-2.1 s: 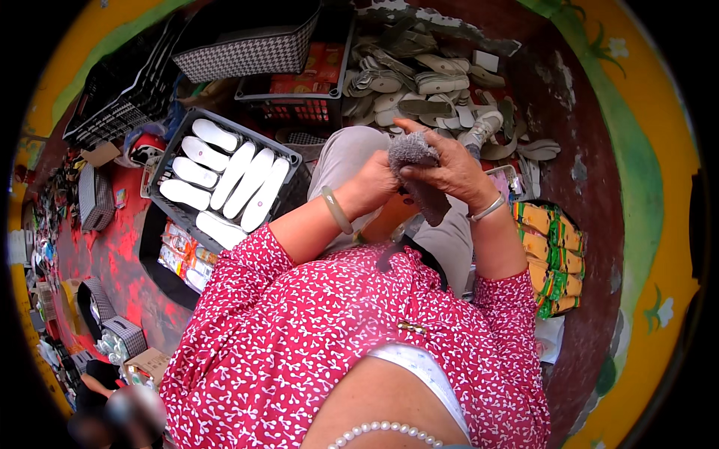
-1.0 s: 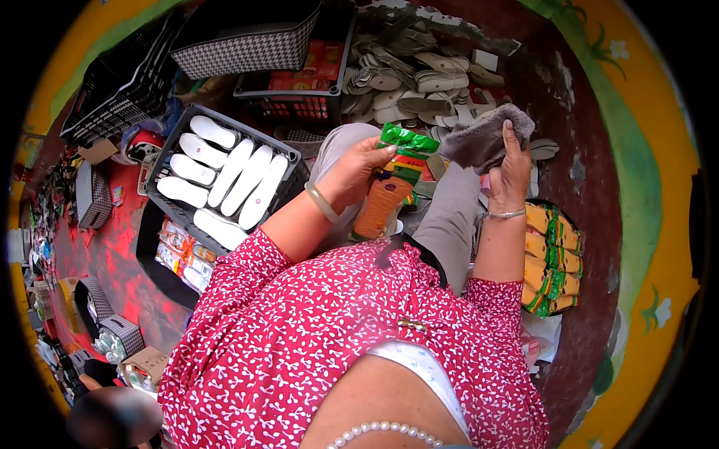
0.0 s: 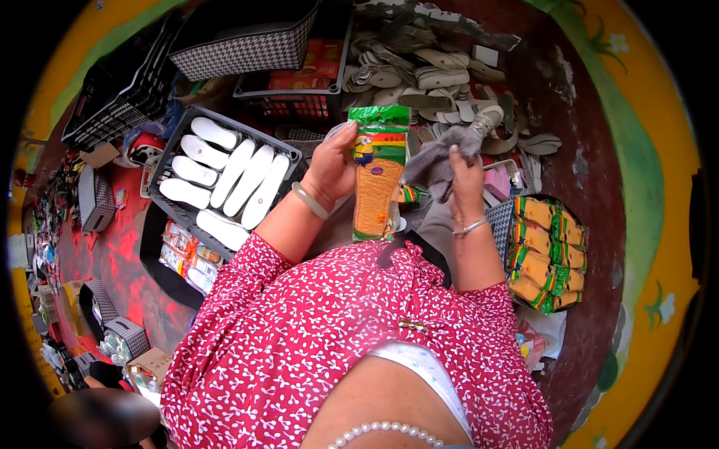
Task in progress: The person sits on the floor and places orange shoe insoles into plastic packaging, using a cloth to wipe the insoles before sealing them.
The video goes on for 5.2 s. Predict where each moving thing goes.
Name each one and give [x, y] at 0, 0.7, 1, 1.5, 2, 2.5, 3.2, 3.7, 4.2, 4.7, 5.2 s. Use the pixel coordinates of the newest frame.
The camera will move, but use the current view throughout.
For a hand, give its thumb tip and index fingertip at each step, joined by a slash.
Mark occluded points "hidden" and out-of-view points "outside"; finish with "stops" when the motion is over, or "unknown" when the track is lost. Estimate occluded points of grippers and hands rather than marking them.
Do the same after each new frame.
grey cloth: [440, 161] [369, 182] [416, 182] [395, 204] [404, 199] [431, 182] [406, 130] [423, 157] [413, 157] [420, 154] [419, 160]
orange insoles in green-topped plastic pack: [379, 174] [369, 134] [347, 136] [357, 121] [373, 111] [347, 107] [373, 103] [384, 105] [379, 113] [374, 111] [368, 109]
left hand: [354, 120]/[382, 120] [340, 107]/[369, 104] [304, 94]/[331, 84] [308, 87]/[335, 72] [392, 131]/[402, 126] [362, 121]/[372, 117] [389, 129]/[407, 123] [394, 131]/[405, 126] [390, 132]/[403, 130] [387, 126]/[399, 122] [380, 121]/[391, 116]
right hand: [453, 147]/[453, 135] [368, 207]/[353, 166] [422, 171]/[415, 160] [402, 161]/[395, 150] [420, 149]/[409, 147] [459, 152]/[444, 146] [402, 141]/[420, 115] [431, 144]/[421, 131] [406, 146]/[407, 133] [410, 143]/[409, 135] [411, 149]/[407, 137]

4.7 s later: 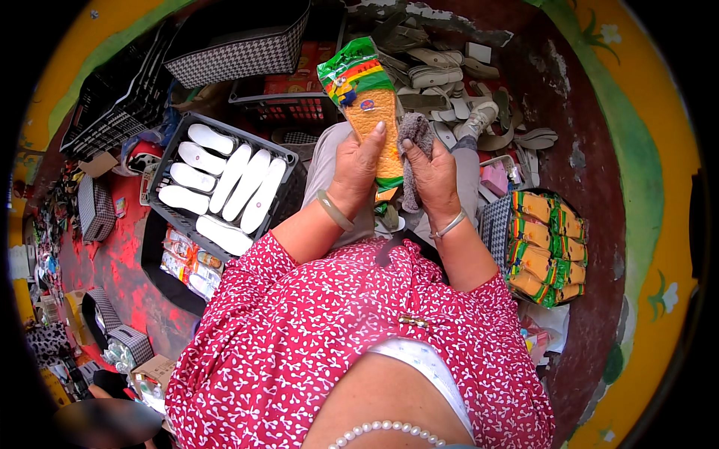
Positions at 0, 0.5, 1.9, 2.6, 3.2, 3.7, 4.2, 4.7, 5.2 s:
grey cloth: [415, 152] [413, 158] [455, 150] [424, 141] [403, 181] [384, 133] [442, 149] [412, 165] [434, 151]
orange insoles in green-topped plastic pack: [367, 110] [361, 108] [303, 91] [390, 97] [336, 107] [351, 101] [354, 106] [374, 113] [411, 146]
left hand: [380, 124]/[392, 120] [373, 119]/[384, 115] [313, 96]/[323, 86] [376, 120]/[377, 112] [335, 103]/[363, 99] [365, 111]/[394, 104] [360, 107]/[383, 100] [382, 126]/[384, 109] [415, 153]/[418, 131]
right hand: [404, 141]/[403, 133] [404, 146]/[401, 135] [460, 141]/[457, 130] [414, 146]/[417, 131] [405, 183]/[399, 167] [392, 146]/[401, 116] [443, 141]/[427, 127] [419, 150]/[411, 149] [446, 143]/[436, 125]

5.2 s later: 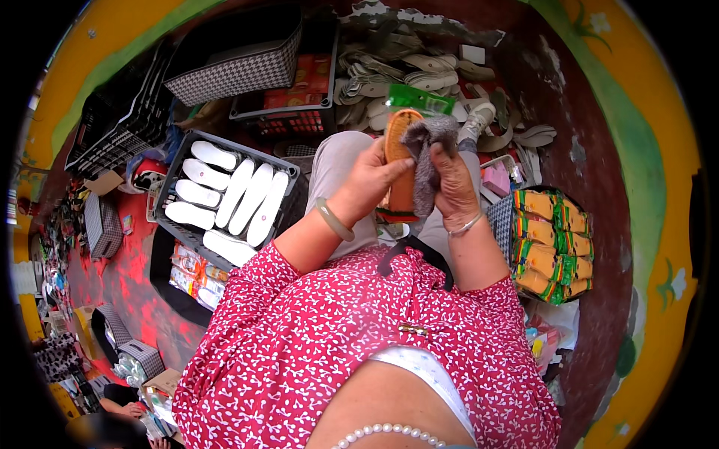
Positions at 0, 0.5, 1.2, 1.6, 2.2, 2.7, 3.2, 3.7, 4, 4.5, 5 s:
grey cloth: [428, 155] [454, 158] [485, 136] [354, 161] [377, 153] [348, 160] [332, 164] [355, 161] [352, 167] [345, 185] [378, 140]
orange insoles in green-topped plastic pack: [404, 152] [414, 183] [364, 188] [328, 204] [332, 204] [328, 206] [327, 209] [328, 207] [330, 204] stops
left hand: [409, 159]/[411, 137] [418, 190]/[422, 175] [367, 187]/[374, 170] [334, 196]/[338, 182] [333, 199]/[338, 182] [334, 198]/[339, 180] [336, 200]/[342, 181] [333, 198]/[338, 180] stops
right hand: [438, 146]/[428, 129] [453, 145]/[454, 133] [496, 121]/[488, 116] [365, 154]/[359, 140] [371, 136]/[368, 126] [359, 166]/[355, 156] [342, 166]/[333, 157] [367, 165]/[358, 148] [363, 171]/[357, 161] [357, 187]/[350, 174] [377, 144]/[376, 133]

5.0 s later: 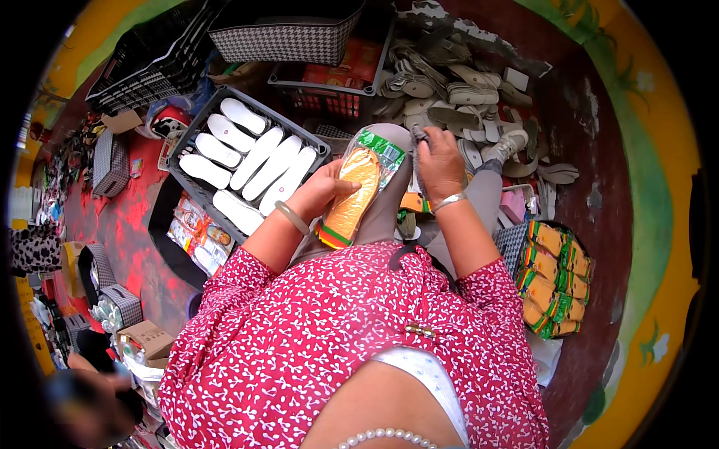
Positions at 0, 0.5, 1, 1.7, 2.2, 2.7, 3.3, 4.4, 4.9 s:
grey cloth: [419, 139] [374, 159] [394, 157] [431, 161] [408, 203] [428, 211] [424, 195] [417, 208] [426, 157]
orange insoles in green-topped plastic pack: [359, 189] [356, 188] [355, 189] [354, 189] [393, 124] [390, 176] [370, 187] [365, 188] [359, 185]
left hand: [360, 186]/[367, 169] [359, 184]/[366, 169] [359, 184]/[367, 168] [356, 184]/[365, 170] [379, 154]/[385, 121] [391, 154]/[387, 134] [382, 139]/[391, 147] [381, 162]/[390, 154] [371, 154]/[381, 142]
right hand: [417, 143]/[418, 132] [386, 167]/[378, 150] [403, 170]/[400, 147] [434, 149]/[426, 139] [414, 158]/[395, 145] [426, 168]/[409, 176] [417, 155]/[413, 161] [399, 168]/[399, 174] [430, 143]/[424, 123]

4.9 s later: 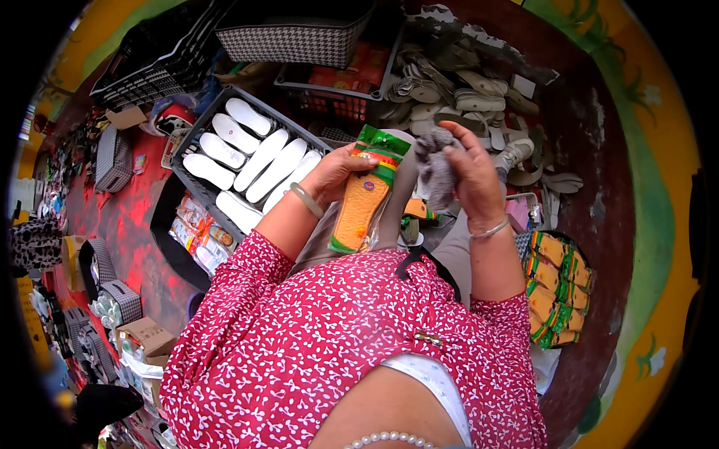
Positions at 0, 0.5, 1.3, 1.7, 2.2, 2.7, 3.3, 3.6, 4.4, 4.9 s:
grey cloth: [435, 166] [377, 185] [383, 193] [406, 196] [364, 144] [357, 224] [352, 176] [361, 222] [416, 235] [436, 221]
orange insoles in green-topped plastic pack: [366, 191] [366, 201] [367, 203] [371, 199] [371, 174] [372, 167] [371, 168] [373, 164] [385, 124] [393, 121]
left hand: [379, 160]/[389, 148] [375, 174]/[388, 156] [377, 177]/[390, 157] [373, 176]/[386, 154] [361, 130]/[370, 125] [360, 131]/[370, 125] [360, 133]/[367, 127] [359, 132]/[368, 125] [361, 77]/[375, 68] [409, 150]/[423, 147]
right hand: [439, 152]/[434, 131] [376, 166]/[365, 150] [388, 178]/[374, 159] [410, 171]/[403, 153] [378, 157]/[368, 136] [376, 230]/[358, 224] [371, 192]/[356, 183] [377, 238]/[360, 234] [412, 186]/[400, 182] [438, 178]/[432, 177]

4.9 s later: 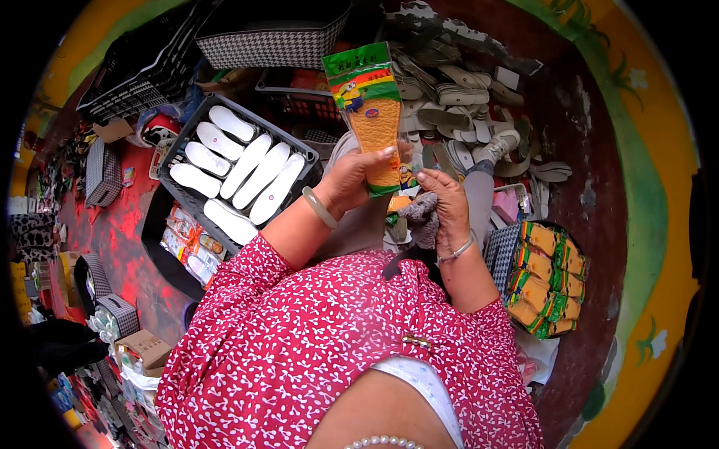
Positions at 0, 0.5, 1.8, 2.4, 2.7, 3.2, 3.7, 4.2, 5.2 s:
grey cloth: [421, 218] [460, 181] [425, 167] [415, 192] [414, 197] [415, 218] [445, 231] [452, 156] [427, 176]
orange insoles in green-topped plastic pack: [372, 119] [360, 120] [370, 113] [399, 122] [397, 124] [405, 130] [320, 85] [348, 98] [370, 147]
left hand: [388, 148]/[404, 143] [381, 143]/[395, 140] [388, 146]/[404, 137] [408, 163]/[413, 159] [406, 164]/[408, 162] [405, 169]/[412, 163] [338, 107]/[349, 100] [368, 121]/[376, 110] [361, 157]/[375, 148]
right hand: [421, 174]/[414, 173] [467, 158]/[459, 150] [441, 180]/[442, 130] [414, 183]/[417, 159] [412, 188]/[408, 166] [415, 209]/[406, 194] [448, 219]/[440, 208] [465, 155]/[466, 126] [433, 176]/[427, 152]

